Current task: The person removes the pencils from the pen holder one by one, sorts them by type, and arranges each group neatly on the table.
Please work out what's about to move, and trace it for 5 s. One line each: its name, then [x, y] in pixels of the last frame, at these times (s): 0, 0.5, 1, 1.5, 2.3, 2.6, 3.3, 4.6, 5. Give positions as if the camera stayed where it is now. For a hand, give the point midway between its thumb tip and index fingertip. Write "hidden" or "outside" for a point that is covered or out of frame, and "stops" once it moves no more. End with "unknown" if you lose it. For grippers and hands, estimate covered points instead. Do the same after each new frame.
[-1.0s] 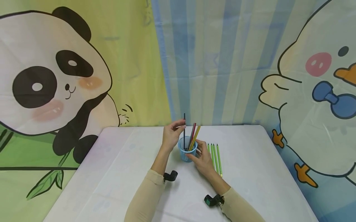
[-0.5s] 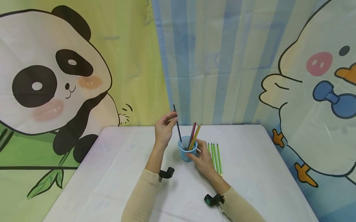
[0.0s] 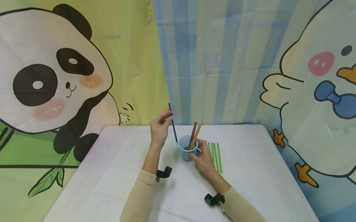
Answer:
dark blue striped pencil: [173, 124] [169, 131] [167, 142] [169, 147] [172, 152] [172, 153] [172, 155] stops
left hand: [171, 114] [167, 121] [165, 132] [169, 137] [172, 141] [172, 143] [173, 146] [173, 148] [172, 144]

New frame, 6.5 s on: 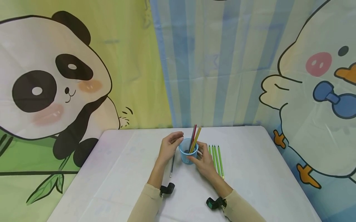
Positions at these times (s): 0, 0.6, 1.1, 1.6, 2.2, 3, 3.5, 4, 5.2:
black and silver striped pencil: [192, 139] [192, 139] [192, 139] [192, 139] [192, 139] [191, 139] [189, 137] [188, 136] [178, 130]
left hand: [182, 136] [187, 134] [189, 133] [191, 134] [192, 135] [191, 136] [190, 133] [189, 131] [176, 123]

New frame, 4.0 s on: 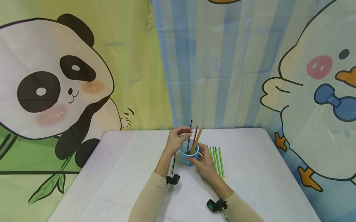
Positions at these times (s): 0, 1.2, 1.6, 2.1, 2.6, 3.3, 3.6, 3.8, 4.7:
black and silver striped pencil: [189, 138] [179, 131] [171, 130] [168, 137] [164, 145] [165, 149] [166, 151] [166, 153] [169, 159]
left hand: [190, 132] [178, 124] [170, 123] [166, 129] [164, 136] [166, 141] [167, 143] [168, 144] [170, 150]

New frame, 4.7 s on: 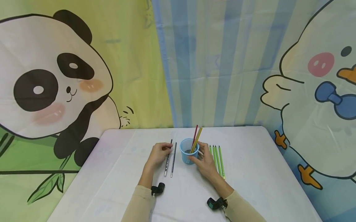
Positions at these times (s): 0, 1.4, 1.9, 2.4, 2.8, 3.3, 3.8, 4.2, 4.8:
left hand: [170, 148] [172, 150] [172, 151] [172, 150] [169, 145] [173, 140] [177, 136] [181, 136] [188, 134]

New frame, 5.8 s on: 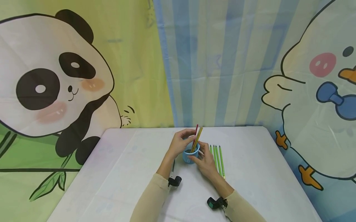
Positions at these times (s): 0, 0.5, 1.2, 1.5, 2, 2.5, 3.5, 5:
red striped pencil: [195, 138] [194, 138] [192, 137] [190, 135] [188, 131] [182, 127] [167, 138] [165, 157]
left hand: [195, 134] [195, 135] [193, 133] [191, 130] [187, 123] [181, 120] [166, 129] [167, 148]

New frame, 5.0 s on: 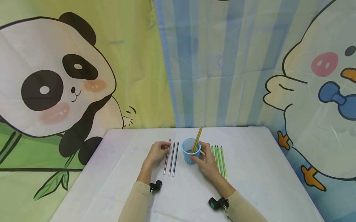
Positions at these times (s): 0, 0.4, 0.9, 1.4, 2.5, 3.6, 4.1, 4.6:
left hand: [168, 148] [169, 150] [170, 142] [181, 134] [196, 135] [195, 136] [192, 131] [190, 127]

